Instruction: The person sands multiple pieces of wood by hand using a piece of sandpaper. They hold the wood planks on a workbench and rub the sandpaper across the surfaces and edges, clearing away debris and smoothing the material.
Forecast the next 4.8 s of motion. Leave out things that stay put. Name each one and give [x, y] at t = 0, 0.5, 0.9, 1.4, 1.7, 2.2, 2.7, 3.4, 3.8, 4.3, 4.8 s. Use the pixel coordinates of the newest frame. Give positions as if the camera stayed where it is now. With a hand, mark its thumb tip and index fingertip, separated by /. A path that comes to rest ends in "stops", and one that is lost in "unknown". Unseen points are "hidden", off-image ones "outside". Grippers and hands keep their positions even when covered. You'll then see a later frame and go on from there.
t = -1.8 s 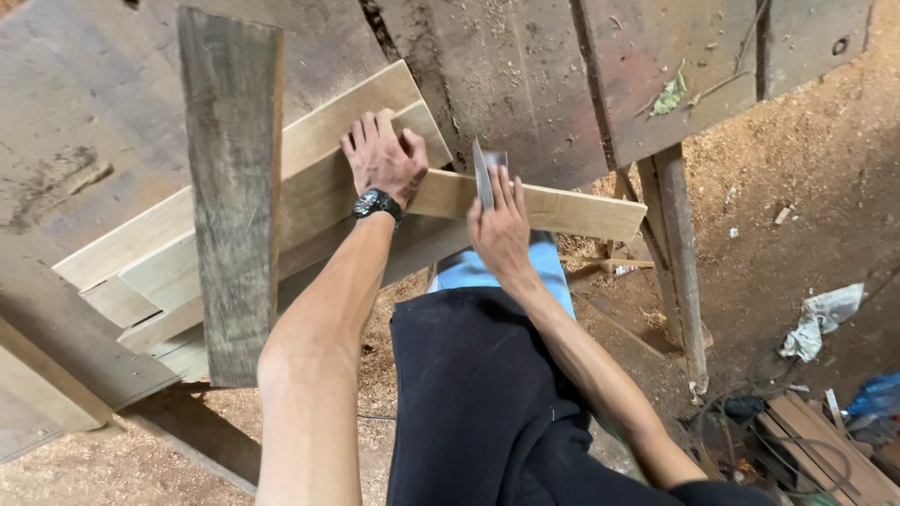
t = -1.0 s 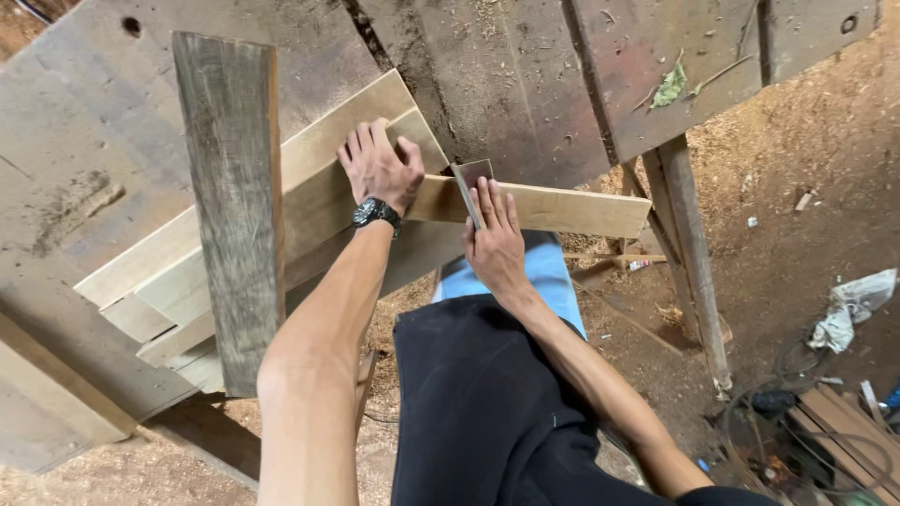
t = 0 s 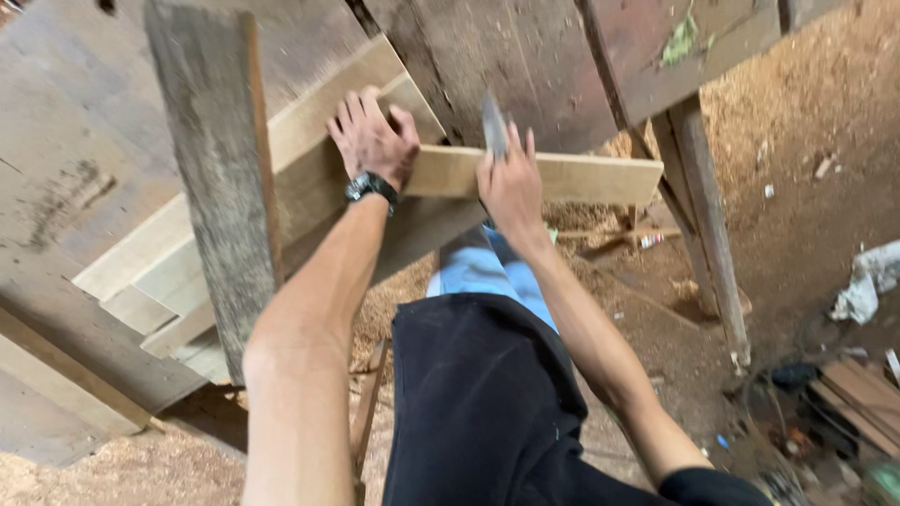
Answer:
gray sandpaper sheet: [495, 129] [505, 144] [513, 116] [511, 140] [515, 139] [516, 145] [520, 123] [523, 159] [529, 140] [518, 161] [500, 139]
left hand: [394, 112]/[377, 94] [395, 103]/[381, 87] [396, 98]/[383, 89] [395, 91]/[383, 83] [398, 99]/[385, 87] [398, 100]/[383, 88] [393, 100]/[380, 92] [398, 105]/[384, 92] [401, 99]/[387, 86] [400, 96]/[389, 88] [407, 94]/[388, 76]
right hand: [489, 153]/[497, 154] [500, 153]/[508, 121] [502, 145]/[506, 156] [502, 162]/[513, 144] [505, 160]/[511, 154] [507, 171]/[518, 140] [511, 159]/[514, 167] [515, 175]/[524, 156] [521, 164]/[519, 173] [511, 180]/[521, 152] [484, 171]/[493, 165]

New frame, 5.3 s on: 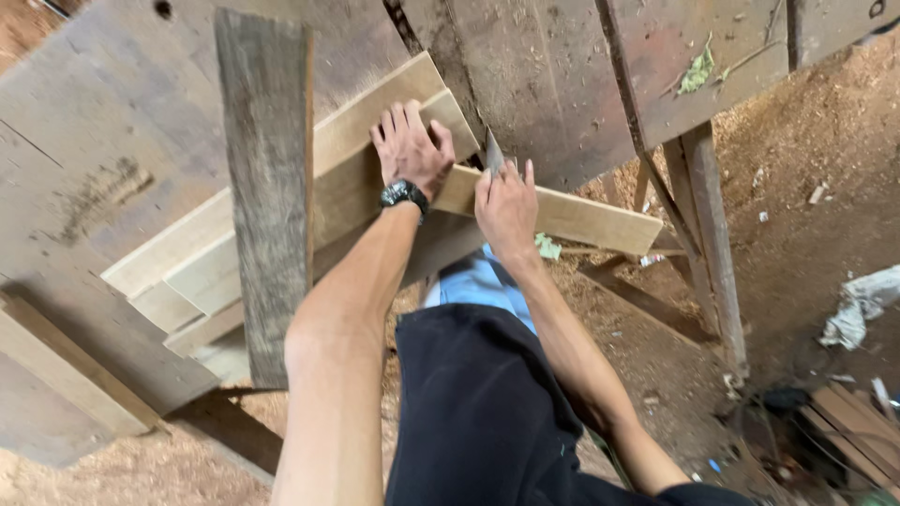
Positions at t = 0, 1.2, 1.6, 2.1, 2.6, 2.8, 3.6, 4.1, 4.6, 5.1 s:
light wooden plank: [543, 211] [545, 205] [542, 210] [541, 203] [541, 197] [542, 198] [541, 196] [546, 188] [550, 182] [553, 176]
gray sandpaper sheet: [494, 157] [491, 152] [492, 149] [489, 153] [486, 148] [484, 139] [486, 134] [490, 138] [494, 136] [490, 98]
left hand: [433, 125]/[416, 110] [434, 120]/[416, 96] [432, 123]/[412, 102] [431, 116]/[416, 101] [429, 110]/[413, 95] [430, 112]/[414, 94] [428, 107]/[413, 90] [429, 97]/[415, 84] [434, 86]/[416, 69] [431, 66]/[412, 48]
right hand: [485, 184]/[493, 169] [482, 167]/[489, 161] [479, 170]/[484, 173] [478, 174]/[486, 160] [475, 167]/[488, 142] [472, 169]/[484, 152] [476, 153]/[483, 153] [478, 162]/[488, 144] [478, 156]/[491, 136] [481, 125]/[487, 118]

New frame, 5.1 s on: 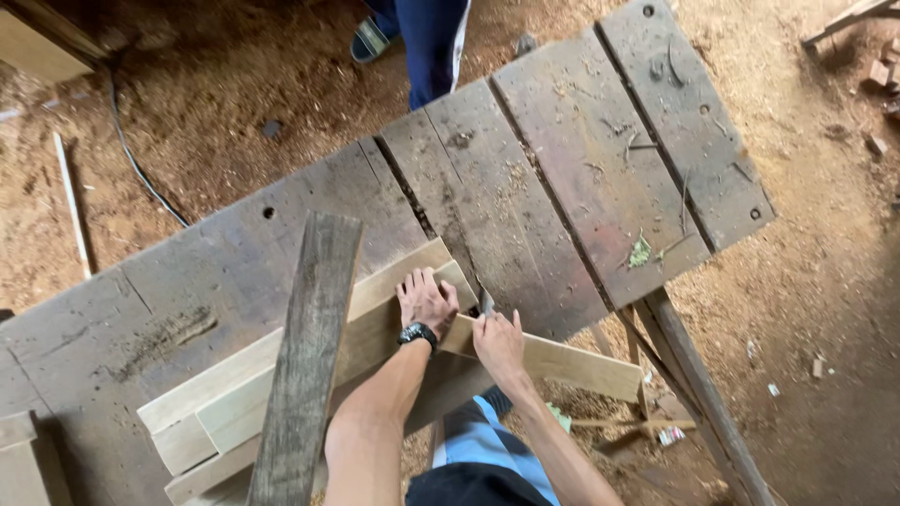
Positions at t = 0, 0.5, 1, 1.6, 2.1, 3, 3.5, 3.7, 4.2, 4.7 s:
light wooden plank: [540, 358] [540, 353] [545, 343] [530, 315] [501, 291] [507, 288] [503, 282] [495, 279] [492, 280] [495, 273]
gray sandpaper sheet: [487, 305] [489, 304] [492, 291] [505, 272] [489, 258] [468, 248] [478, 245] [473, 243] [463, 244] [456, 250]
left hand: [444, 283]/[432, 273] [443, 276]/[432, 271] [448, 268]/[437, 260] [437, 244]/[426, 238] [424, 227]/[412, 222] [428, 221]/[417, 215] [426, 218]/[414, 211] stops
right hand: [480, 323]/[486, 320] [480, 321]/[488, 310] [487, 306]/[493, 309] [508, 283]/[512, 289] [488, 268]/[494, 273] [461, 254]/[473, 260] [451, 256]/[462, 254] [452, 266]/[465, 239] [462, 256]/[462, 234] [461, 259]/[454, 238]

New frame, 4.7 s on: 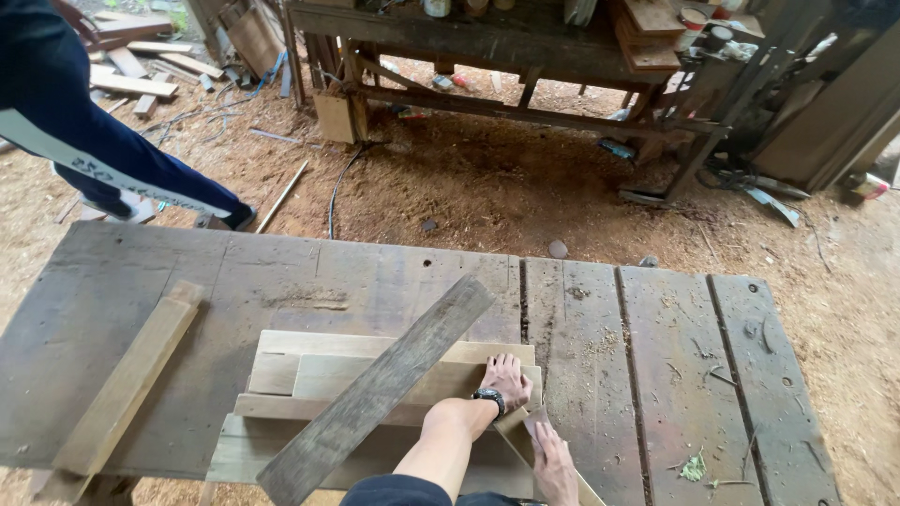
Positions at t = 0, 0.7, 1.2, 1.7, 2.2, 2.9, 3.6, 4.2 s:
light wooden plank: [554, 471] [600, 494] outside outside outside outside outside outside
gray sandpaper sheet: [537, 423] [545, 422] [646, 474] outside [615, 486] outside outside outside
left hand: [524, 379]/[516, 368] [541, 379]/[532, 368] [560, 397]/[553, 386] [549, 410]/[547, 394] outside outside outside outside
right hand: [537, 433]/[541, 412] [543, 439]/[547, 417] [647, 482]/outside outside [631, 495]/[617, 503] outside outside outside

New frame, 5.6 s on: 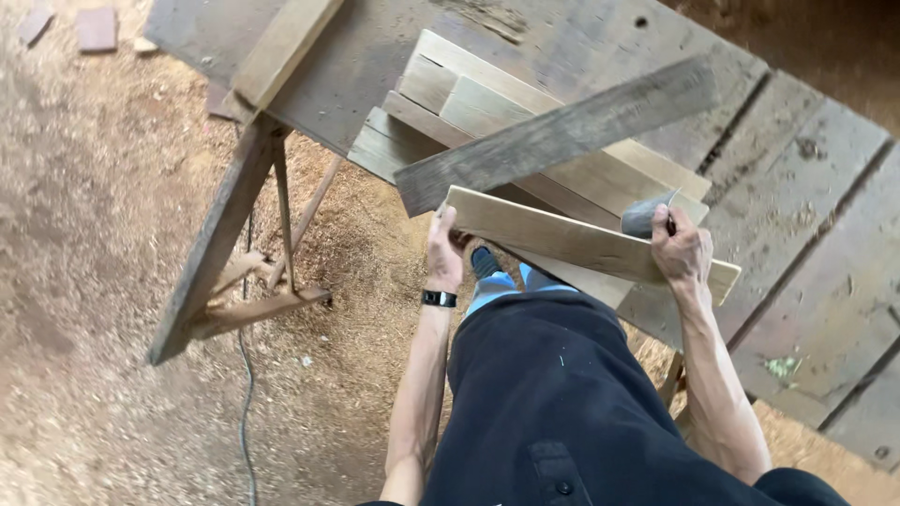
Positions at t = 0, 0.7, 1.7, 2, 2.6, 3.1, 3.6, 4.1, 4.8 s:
light wooden plank: [591, 247] [664, 299] [705, 273] [688, 264] [748, 258] [771, 243] [765, 250] [677, 279] [596, 211]
gray sandpaper sheet: [648, 216] [726, 309] [760, 239] [764, 235] [893, 186] outside outside [776, 254] [687, 246]
left hand: [449, 210]/[452, 200] [436, 205]/[419, 201] [560, 253]/[550, 235] [579, 252]/[579, 241] [589, 269]/[571, 233] [656, 289]/[630, 248] [655, 334]/[662, 308] [587, 262]/[551, 221] [577, 156]/[558, 132]
right hand: [660, 208]/[663, 214] [746, 307]/[739, 316] [781, 230]/[782, 244] [785, 231]/[779, 244] outside/[892, 251] outside outside [807, 262]/[787, 274] [715, 263]/[689, 265]

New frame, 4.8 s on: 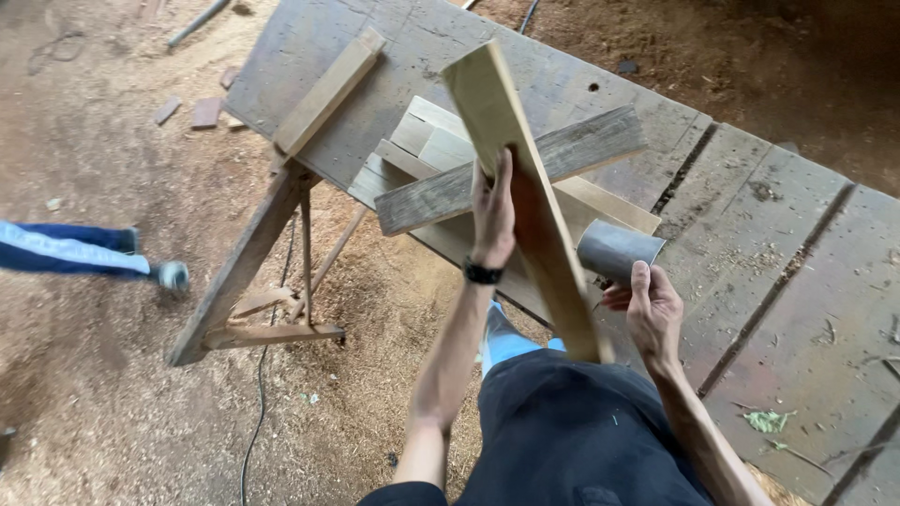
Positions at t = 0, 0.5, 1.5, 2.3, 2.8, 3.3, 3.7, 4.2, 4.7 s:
light wooden plank: [532, 211] [497, 225] [589, 357] [597, 312] [592, 313] stops
gray sandpaper sheet: [619, 253] [680, 253] [753, 382] [715, 290] [677, 322] [665, 324] [658, 321] [656, 307] [657, 304]
left hand: [506, 155]/[504, 141] [522, 204]/[532, 182] [589, 372]/[625, 354] [607, 320]/[620, 305] [607, 326]/[608, 308] [606, 320]/[633, 295] [604, 329]/[623, 314] [602, 330]/[620, 315] [603, 322]/[620, 303]
right hand: [641, 269]/[624, 273] [676, 280]/[672, 278] [780, 408]/[755, 400] [722, 309]/[730, 308] [671, 344]/[670, 314] [666, 345]/[649, 316] [660, 341]/[645, 316] [641, 320]/[645, 303] [643, 322]/[647, 304]

